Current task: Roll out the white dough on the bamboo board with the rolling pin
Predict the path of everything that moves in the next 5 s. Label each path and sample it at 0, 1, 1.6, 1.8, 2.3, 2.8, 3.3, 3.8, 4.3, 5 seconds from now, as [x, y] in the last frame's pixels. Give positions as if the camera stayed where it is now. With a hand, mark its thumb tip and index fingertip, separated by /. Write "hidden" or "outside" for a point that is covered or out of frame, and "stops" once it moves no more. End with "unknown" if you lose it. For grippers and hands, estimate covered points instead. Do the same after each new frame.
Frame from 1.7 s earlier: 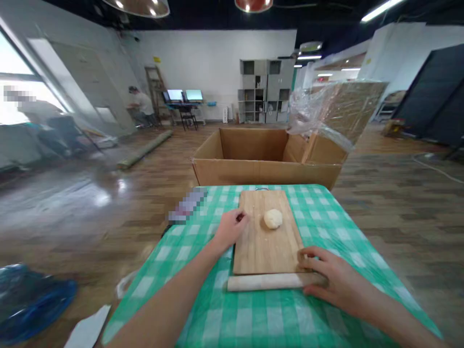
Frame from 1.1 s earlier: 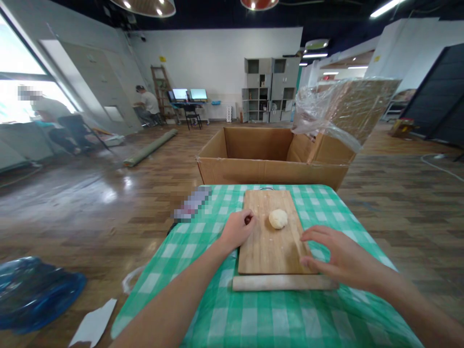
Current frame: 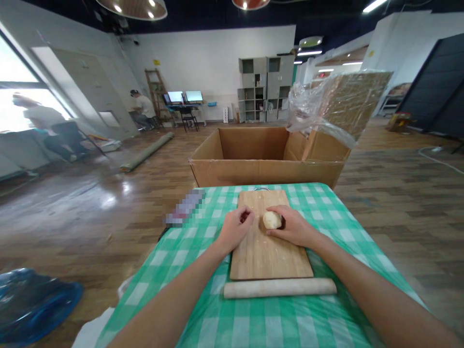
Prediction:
white dough ball: [272, 220] [253, 213] [252, 217] [250, 216] [254, 215] [253, 214] [255, 220] [254, 221] [257, 224] [254, 227]
left hand: [253, 215]/[252, 221] [256, 212]/[259, 206] [245, 205]/[249, 218] [238, 204]/[248, 214] [263, 224]/[257, 204] [259, 220]/[253, 209] [261, 233]/[260, 208] [263, 238]/[263, 233] [270, 239]/[266, 238] [262, 247]/[262, 238]
right hand: [268, 234]/[266, 212] [260, 194]/[253, 199] [241, 225]/[239, 214] [244, 219]/[242, 211] [252, 204]/[249, 211] [252, 215]/[254, 219] [249, 224]/[249, 211] [249, 231]/[252, 225] [244, 233]/[253, 227] [257, 221]/[248, 220]

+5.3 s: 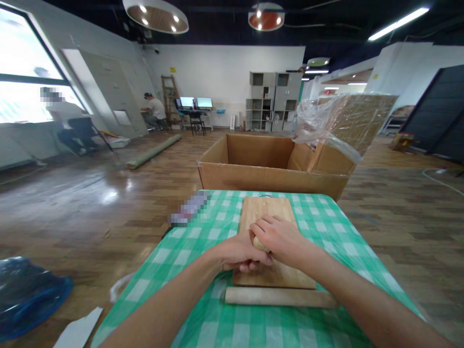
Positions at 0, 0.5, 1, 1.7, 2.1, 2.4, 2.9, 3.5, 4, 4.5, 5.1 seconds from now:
white dough ball: [260, 243] [262, 239] [260, 229] [262, 227] [260, 235] [257, 240] [259, 240] [257, 245] [261, 242] [257, 242] [263, 246]
left hand: [271, 266]/[269, 258] [270, 261]/[268, 255] [263, 221]/[257, 240] [259, 239]/[266, 216] [257, 244]/[261, 232] [255, 246]/[259, 241] [269, 258]/[261, 262] [271, 263]/[264, 261] [268, 256]/[260, 262] [267, 244]/[264, 248] [269, 242]/[268, 251]
right hand: [262, 244]/[255, 239] [267, 240]/[263, 238] [260, 244]/[257, 234] [267, 238]/[262, 237] [269, 241]/[258, 233] [267, 234]/[258, 229] [263, 238]/[262, 238] [260, 238]/[259, 239] [264, 236]/[265, 239] [261, 233]/[259, 232] [265, 227]/[270, 233]

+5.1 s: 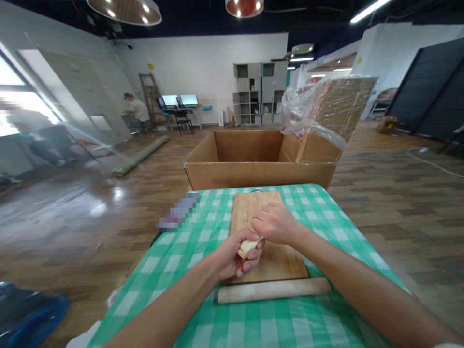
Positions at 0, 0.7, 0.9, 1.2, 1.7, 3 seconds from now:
white dough ball: [254, 243] [254, 236] [256, 230] [257, 228] [246, 242] [288, 196]
left hand: [258, 238]/[258, 247] [263, 243]/[259, 241] [257, 237]/[257, 231] [251, 236]/[253, 234] [251, 241]/[249, 245] [248, 227]/[240, 242]
right hand: [255, 223]/[260, 228] [260, 234]/[263, 234] [260, 235]/[260, 231] [260, 236]/[258, 229] [252, 232]/[251, 233] [277, 196]/[284, 204]

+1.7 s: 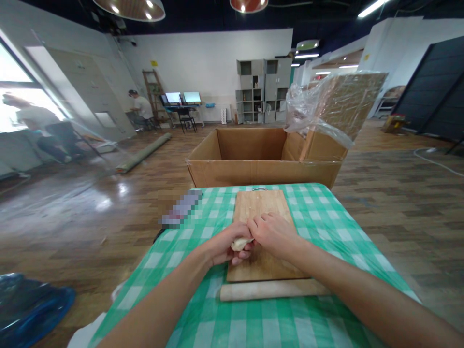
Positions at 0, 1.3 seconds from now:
white dough ball: [248, 241] [292, 195]
left hand: [254, 239]/[252, 243] [251, 225]/[242, 240]
right hand: [255, 231]/[253, 231] [280, 195]/[287, 203]

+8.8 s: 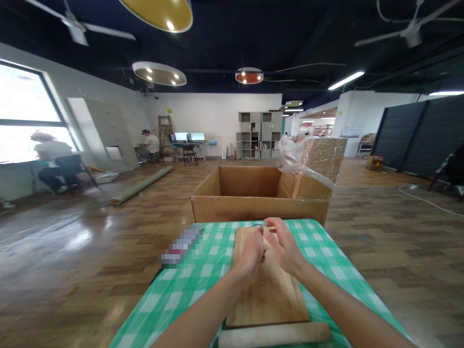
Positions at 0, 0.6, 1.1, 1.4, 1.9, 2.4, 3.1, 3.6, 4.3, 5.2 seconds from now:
white dough ball: [268, 237] [263, 234] [280, 227] [270, 220] [275, 220] [284, 222] [252, 225] [265, 243] [268, 226] [261, 229]
left hand: [267, 233]/[268, 241] [247, 214]/[266, 229] [266, 223]/[268, 229] [269, 220]/[266, 231] [270, 222]/[272, 233] [265, 224]/[272, 229] [245, 212]/[255, 222] [263, 226]/[266, 232] [264, 220]/[271, 225] [255, 214]/[260, 231]
right hand: [266, 233]/[261, 230] [254, 227]/[250, 232] [274, 204]/[276, 221] [274, 203]/[262, 213] [263, 213]/[260, 220] [274, 204]/[280, 223] [263, 212]/[254, 217] [258, 214]/[255, 239] [268, 212]/[264, 227] [263, 221]/[262, 238]

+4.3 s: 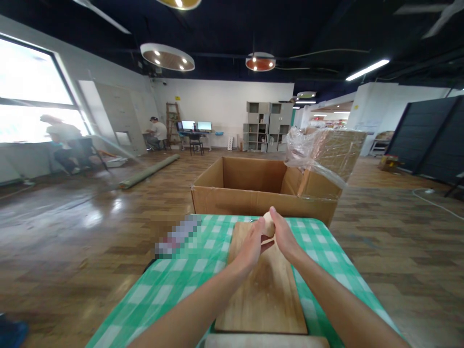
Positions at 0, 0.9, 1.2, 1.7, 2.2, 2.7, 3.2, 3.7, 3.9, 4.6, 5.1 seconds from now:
white dough ball: [268, 225] [260, 229] [260, 231] [266, 222] [258, 237] [266, 232] [263, 240] [263, 243] [265, 241] [266, 236] [263, 238]
left hand: [264, 219]/[271, 224] [254, 212]/[258, 230] [253, 212]/[259, 233] [260, 214]/[264, 227] [254, 215]/[256, 236] [262, 219]/[265, 235] [260, 219]/[263, 236] [257, 219]/[261, 237] [262, 220]/[268, 232] [264, 221]/[269, 237] [259, 218]/[262, 239]
right hand: [269, 210]/[264, 226] [263, 220]/[260, 238] [261, 216]/[260, 231] [271, 210]/[267, 228] [255, 220]/[257, 238] [268, 214]/[267, 233] [263, 217]/[264, 234] [263, 218]/[267, 238] [266, 216]/[268, 235] [268, 213]/[266, 233] [266, 214]/[267, 240]

